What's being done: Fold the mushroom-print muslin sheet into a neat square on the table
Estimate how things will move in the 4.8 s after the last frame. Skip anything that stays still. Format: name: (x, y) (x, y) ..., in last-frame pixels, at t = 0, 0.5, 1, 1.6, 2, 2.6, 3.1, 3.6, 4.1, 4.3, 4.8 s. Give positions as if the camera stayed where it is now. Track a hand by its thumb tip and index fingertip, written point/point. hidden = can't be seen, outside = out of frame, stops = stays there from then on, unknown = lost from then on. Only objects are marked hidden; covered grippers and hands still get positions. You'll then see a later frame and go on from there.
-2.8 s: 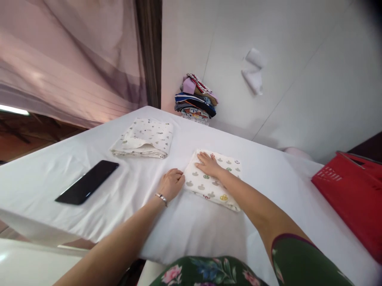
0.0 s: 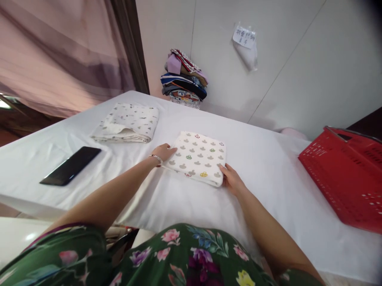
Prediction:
left hand: (176, 148)/(170, 147) (181, 153)/(175, 153) (184, 169)/(185, 161) (180, 171)/(183, 160) (172, 169)/(182, 161) (167, 170)/(179, 162) (172, 153)/(173, 152) (182, 150)/(178, 150) (185, 141)/(180, 144) (182, 141)/(179, 145) (195, 141)/(191, 134)

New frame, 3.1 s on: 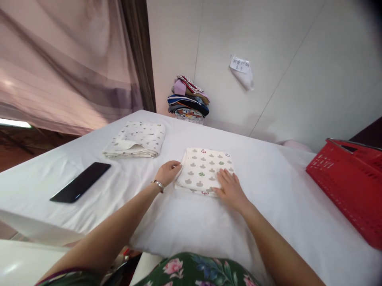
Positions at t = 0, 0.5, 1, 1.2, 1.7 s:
left hand: (180, 167)/(180, 166) (188, 164)/(185, 165) (191, 155)/(186, 158) (189, 155)/(186, 159) (201, 155)/(197, 148)
right hand: (215, 188)/(217, 173) (217, 178)/(217, 169) (218, 170)/(219, 161) (216, 169)/(217, 162) (210, 159)/(212, 152)

